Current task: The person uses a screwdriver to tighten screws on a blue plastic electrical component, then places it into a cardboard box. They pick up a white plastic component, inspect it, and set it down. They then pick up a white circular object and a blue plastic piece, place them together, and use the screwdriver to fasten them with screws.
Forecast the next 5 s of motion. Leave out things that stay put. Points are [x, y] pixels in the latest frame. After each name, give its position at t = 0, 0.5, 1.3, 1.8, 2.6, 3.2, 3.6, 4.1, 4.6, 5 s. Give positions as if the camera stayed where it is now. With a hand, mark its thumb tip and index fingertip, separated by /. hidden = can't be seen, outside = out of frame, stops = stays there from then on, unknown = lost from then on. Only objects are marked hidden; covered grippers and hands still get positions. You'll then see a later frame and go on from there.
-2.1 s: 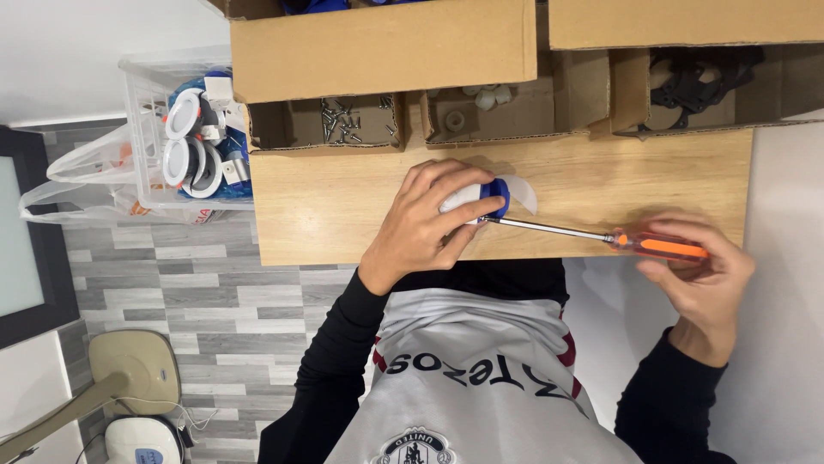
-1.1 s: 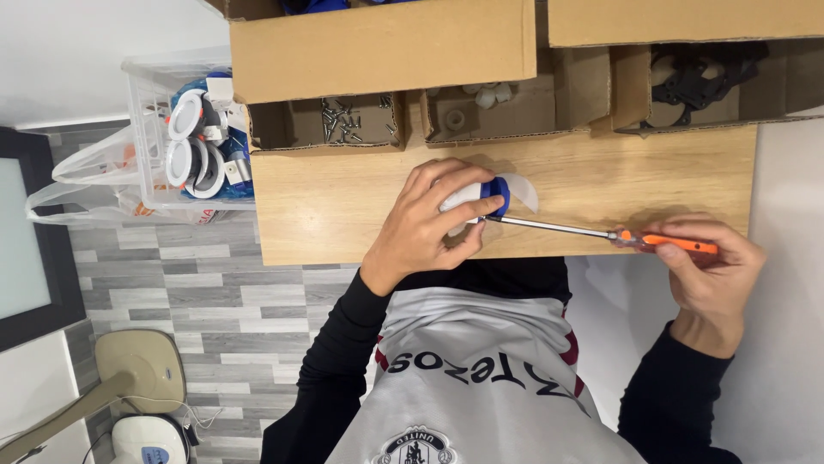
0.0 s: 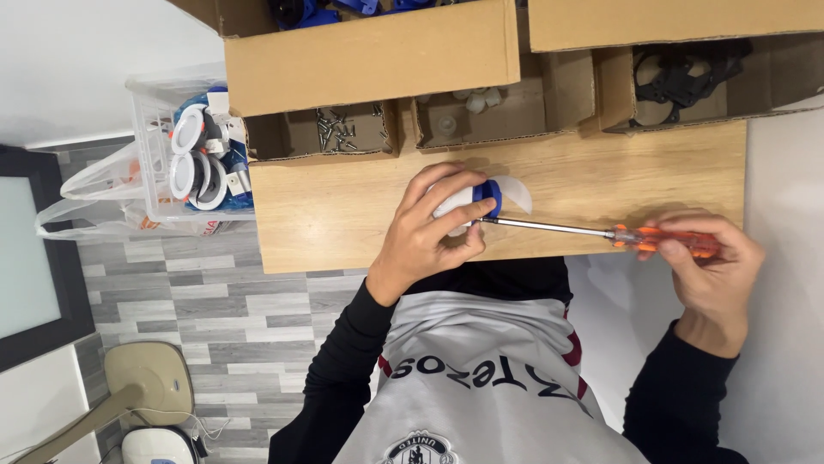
orange-handled screwdriver: [608, 233] [617, 235] [638, 220] [636, 226] [606, 233] [602, 241] [600, 242] [595, 244] [595, 239] [599, 238]
left hand: [473, 213]/[491, 203] [486, 215]/[486, 209] [418, 188]/[399, 187] [494, 234]/[472, 185] [486, 227]/[482, 207] [480, 224]/[487, 210] [474, 223]/[487, 210] stops
right hand: [661, 244]/[664, 227] [679, 257]/[685, 239] [689, 252]/[711, 237] [717, 241]/[725, 230] [681, 244]/[686, 230] [666, 244]/[657, 231] [639, 263]/[660, 244] [647, 244]/[651, 230] [652, 252]/[652, 218] [641, 253]/[660, 234]

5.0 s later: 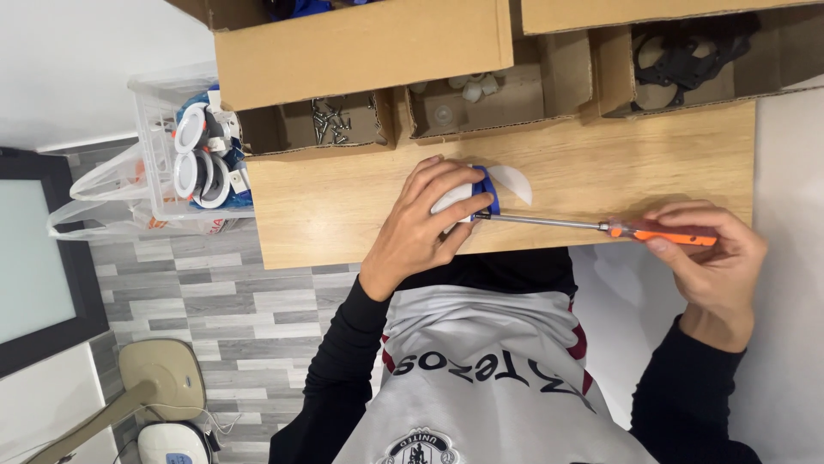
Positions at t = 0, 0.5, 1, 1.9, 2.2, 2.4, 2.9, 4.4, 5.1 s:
left hand: [472, 211]/[489, 199] [473, 211]/[488, 199] [473, 210]/[487, 200] [477, 217]/[483, 206] [474, 215]/[483, 209] [472, 214]/[483, 207] [468, 216]/[478, 209] [471, 219]/[484, 215] [472, 218]/[483, 215]
right hand: [646, 241]/[666, 221] [649, 236]/[651, 222] [658, 225]/[650, 216] [637, 242]/[654, 223] [628, 251]/[651, 209] [653, 225]/[653, 214] [635, 248]/[654, 230] [664, 217]/[665, 208] [658, 222]/[673, 207]

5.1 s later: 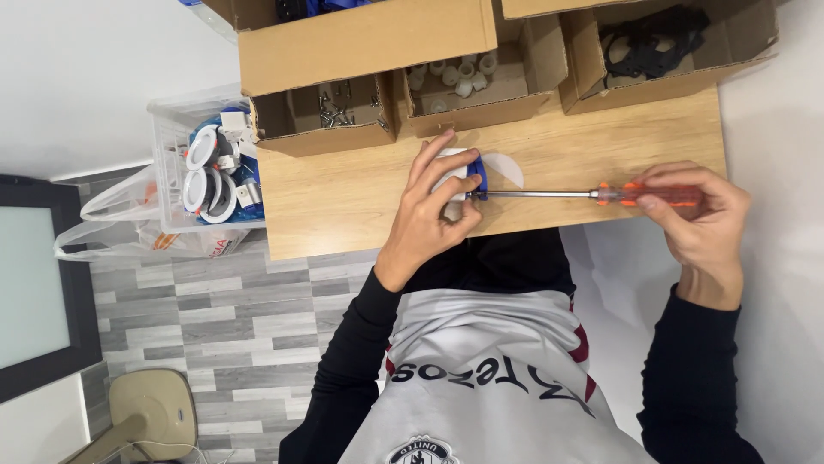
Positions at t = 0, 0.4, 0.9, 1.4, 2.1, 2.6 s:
orange-handled screwdriver: [594, 195] [599, 198] [618, 198] [595, 148] [586, 145] [586, 146]
white and blue plastic electrical socket: [457, 179] [458, 181] [456, 178] [456, 166] [461, 174] [480, 177]
left hand: [465, 195]/[475, 190] [472, 194]/[475, 191] [479, 190]/[481, 187] [324, 107]/[322, 108] [491, 210]/[492, 134] [498, 211]/[500, 155]
right hand: [639, 198]/[651, 183] [646, 197]/[652, 192] [674, 203]/[681, 194] [635, 153]/[648, 138] [611, 156]/[618, 141] [612, 157]/[617, 144]

